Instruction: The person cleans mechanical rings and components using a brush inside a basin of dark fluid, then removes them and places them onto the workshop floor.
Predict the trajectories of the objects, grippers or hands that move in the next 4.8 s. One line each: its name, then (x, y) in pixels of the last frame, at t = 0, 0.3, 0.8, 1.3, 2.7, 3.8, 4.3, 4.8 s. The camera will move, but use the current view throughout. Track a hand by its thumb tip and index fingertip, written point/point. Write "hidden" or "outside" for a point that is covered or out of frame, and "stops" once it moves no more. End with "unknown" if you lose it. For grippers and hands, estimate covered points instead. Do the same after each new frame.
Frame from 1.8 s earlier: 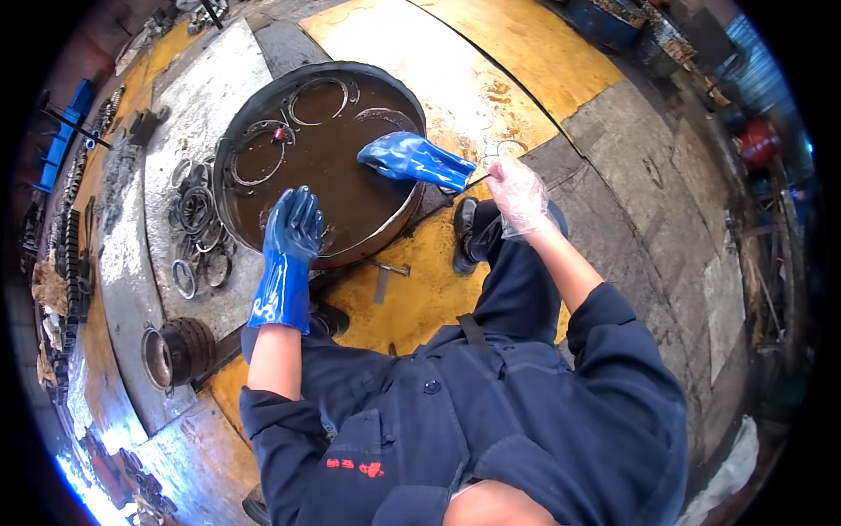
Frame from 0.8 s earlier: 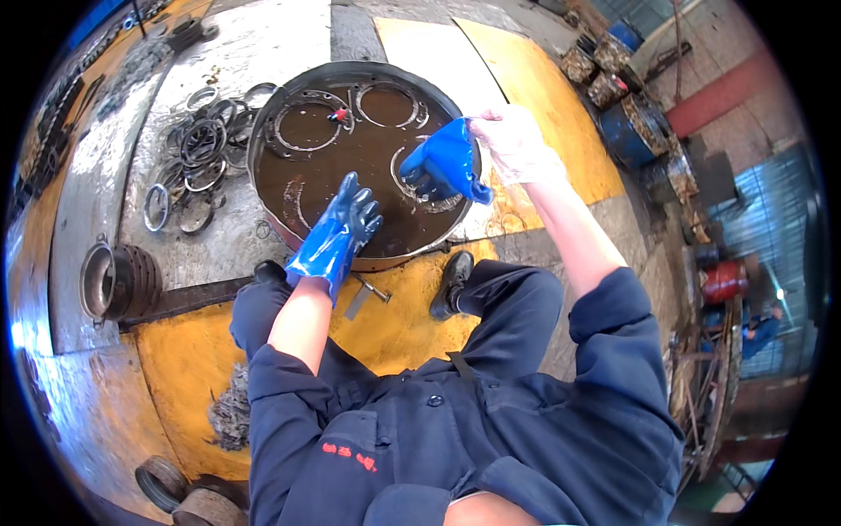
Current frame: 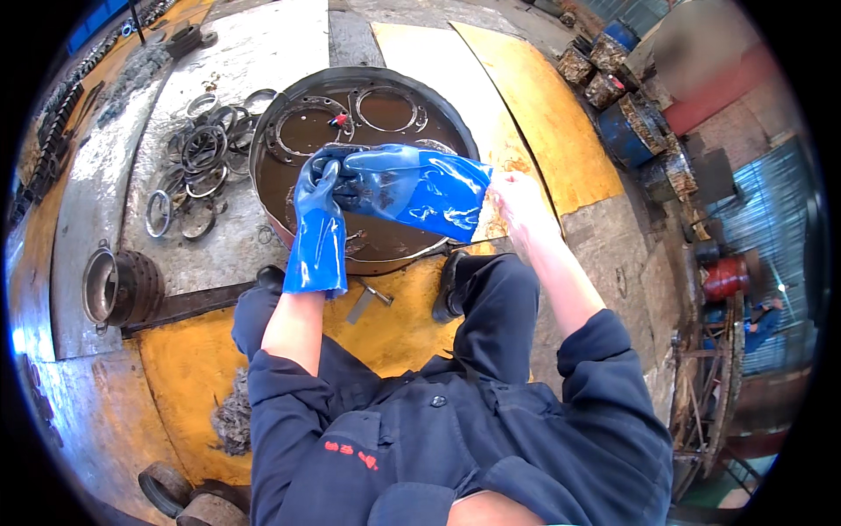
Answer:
brush with red-tipped black handle: (338, 122) (338, 122) (338, 122) (338, 122) hidden (371, 166) (350, 183) (308, 196)
left hand: (333, 163)/(331, 149) (340, 159)/(334, 143) (319, 172)/(315, 158) (336, 167)/(337, 153) (254, 157)/(263, 153) (342, 195)/(342, 182) (260, 148)/(265, 145) (231, 156)/(243, 147)
right hand: (487, 178)/(491, 180) (478, 194)/(460, 189) (432, 211)/(423, 196) (352, 160)/(332, 153) (333, 137)/(336, 122) (373, 165)/(376, 150) (326, 185)/(339, 193) (291, 204)/(305, 207)

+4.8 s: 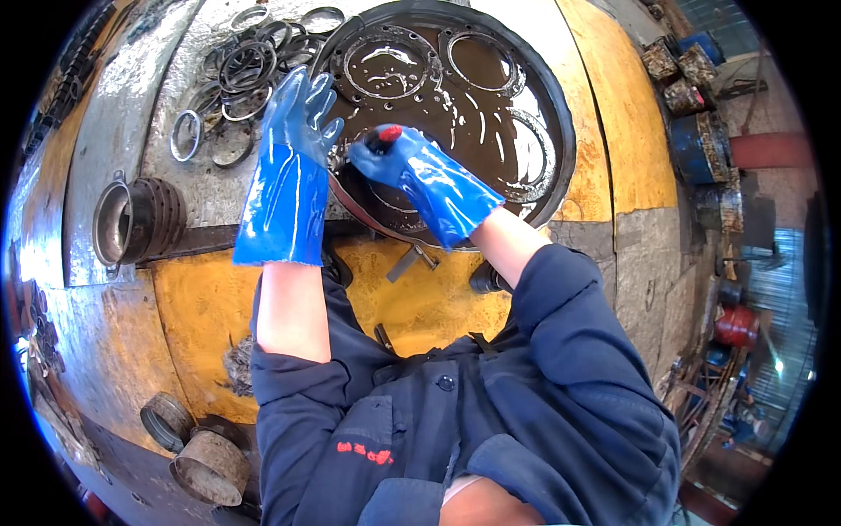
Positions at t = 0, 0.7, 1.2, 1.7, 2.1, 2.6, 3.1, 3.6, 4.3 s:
brush with red-tipped black handle: (373, 145) (400, 111) (459, 156) (409, 158) (403, 149) (414, 154) (398, 174) (438, 158) (404, 145)
left hand: (282, 89)/(298, 75) (300, 79)/(322, 65) (312, 80)/(333, 70) (312, 82)/(329, 72) (309, 84)/(328, 72) (305, 81)/(320, 69) stops
right hand: (354, 156)/(369, 159) (382, 130)/(381, 125) (446, 168)/(458, 167) (388, 172)/(381, 167) (398, 165)/(387, 160) (423, 166)/(428, 158) (386, 158)/(394, 158) (430, 167)/(426, 159) (418, 138)/(412, 129)

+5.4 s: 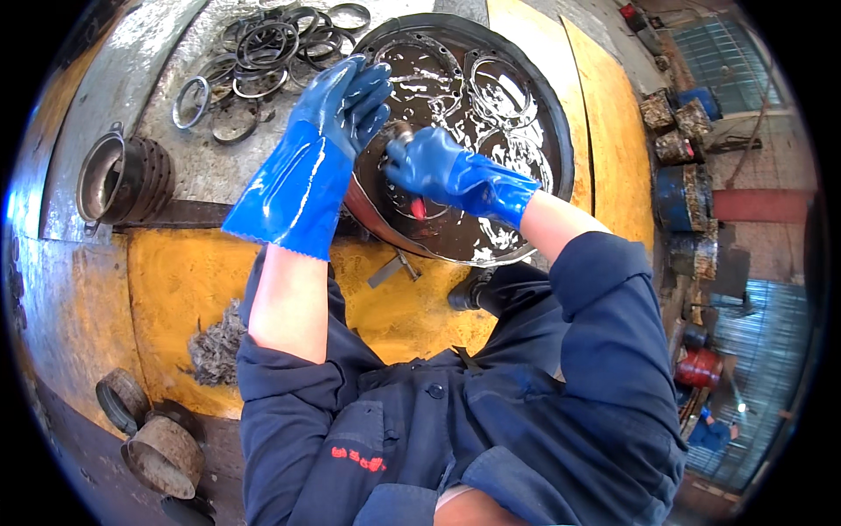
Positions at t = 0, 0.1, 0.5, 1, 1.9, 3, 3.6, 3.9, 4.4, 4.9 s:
brush with red-tipped black handle: (409, 164) (413, 165) (463, 165) (411, 135) (437, 105) (422, 157) (425, 166) (411, 192) (440, 156) (431, 162)
left hand: (334, 70)/(352, 61) (347, 67)/(365, 59) (350, 63)/(367, 57) (326, 49)/(358, 40) (333, 54)/(364, 44) (340, 54)/(373, 44) (327, 53)/(358, 40) (323, 56)/(353, 40) (337, 56)/(365, 44) (347, 61)/(383, 61)
right hand: (409, 177)/(398, 169) (427, 163)/(414, 153) (451, 164)/(458, 169) (387, 139)/(397, 150) (420, 117)/(419, 116) (434, 147)/(426, 145) (432, 176)/(432, 169) (400, 195)/(400, 186) (438, 168)/(442, 162) (436, 178)/(418, 168)

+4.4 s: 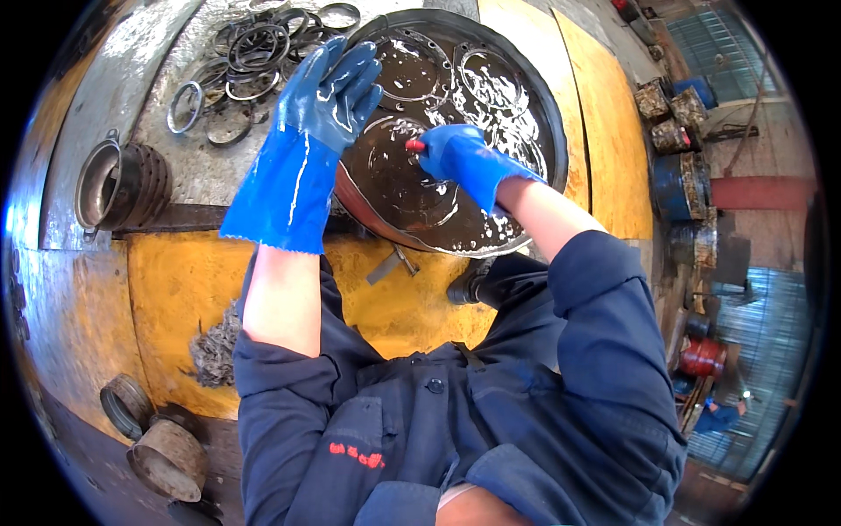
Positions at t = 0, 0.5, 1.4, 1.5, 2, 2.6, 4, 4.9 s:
brush with red-tipped black handle: (427, 149) (417, 155) (500, 156) (508, 156) (511, 159) (477, 168) (493, 116) (430, 210)
dark metal flanged ring with bolt holes: (409, 167) (409, 167) (391, 158) (387, 162) (397, 156) (413, 143) (391, 137) (388, 147)
left hand: (317, 55)/(344, 42) (327, 60)/(363, 58) (421, 210)/(411, 197) (414, 197)/(407, 193) (413, 207)/(400, 189) (404, 121)/(398, 127) (377, 111)/(374, 108) (364, 88)/(370, 99)
right hand: (426, 161)/(429, 154) (423, 170)/(405, 162) (494, 150)/(484, 161) (507, 148)/(494, 157) (512, 152)/(498, 159) (474, 168)/(462, 172) (496, 110)/(480, 126) (429, 216)/(427, 200)

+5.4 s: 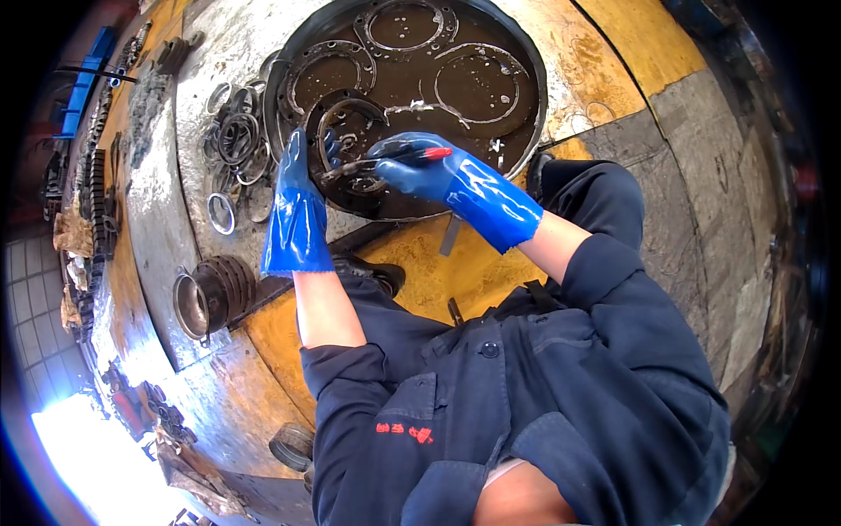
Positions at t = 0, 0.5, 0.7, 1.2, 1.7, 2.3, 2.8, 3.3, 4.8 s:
brush with red-tipped black handle: (384, 160) (406, 159) (427, 160) (397, 190) (406, 167) (348, 141) (413, 99) (373, 121) (386, 76)
left hand: (296, 134)/(315, 129) (284, 134)/(306, 130) (289, 134)/(309, 129) (282, 137)/(301, 130) (291, 134)/(309, 128) (279, 146)/(309, 145) (291, 137)/(314, 131) (292, 137)/(305, 133) (280, 142)/(297, 139)
right hand: (381, 169)/(374, 161) (401, 167)/(398, 158) (419, 168)/(421, 157) (390, 195)/(389, 186) (403, 172)/(406, 162) (336, 150)/(332, 137) (406, 91)/(418, 104) (368, 126)/(362, 112) (374, 78)/(380, 89)

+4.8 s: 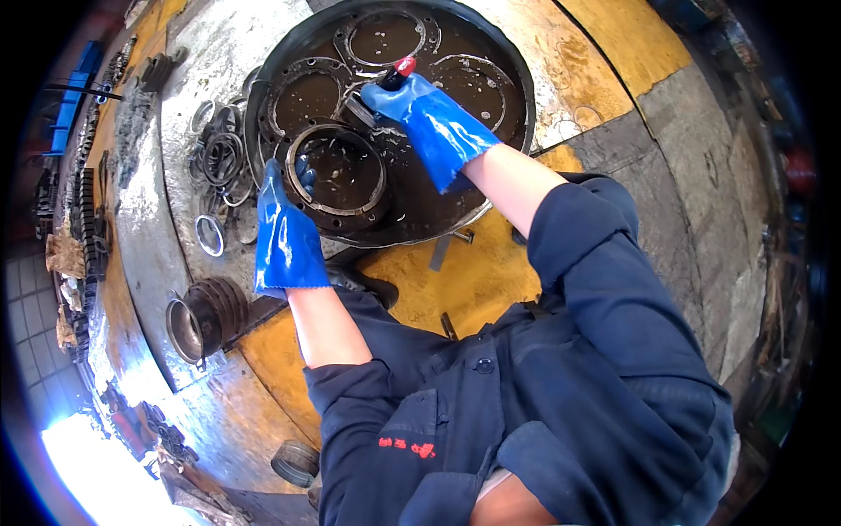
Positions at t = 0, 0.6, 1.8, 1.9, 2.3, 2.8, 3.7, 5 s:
brush with red-tipped black handle: (380, 91) (424, 132) (431, 96) (435, 125) (422, 69) (432, 75) (402, 137) (409, 86)
dark metal flanged ring with bolt holes: (335, 175) (347, 164) hidden hidden hidden hidden (351, 152) (333, 149)
left hand: (272, 161)/(289, 156) (270, 149)/(299, 141) unknown
right hand: (368, 93)/(374, 104) (408, 133)/(414, 144) (415, 95)/(430, 100) (415, 128)/(431, 138) (396, 75)/(408, 94) (412, 71)/(427, 87) (407, 149)/(413, 145) (392, 90)/(391, 105)

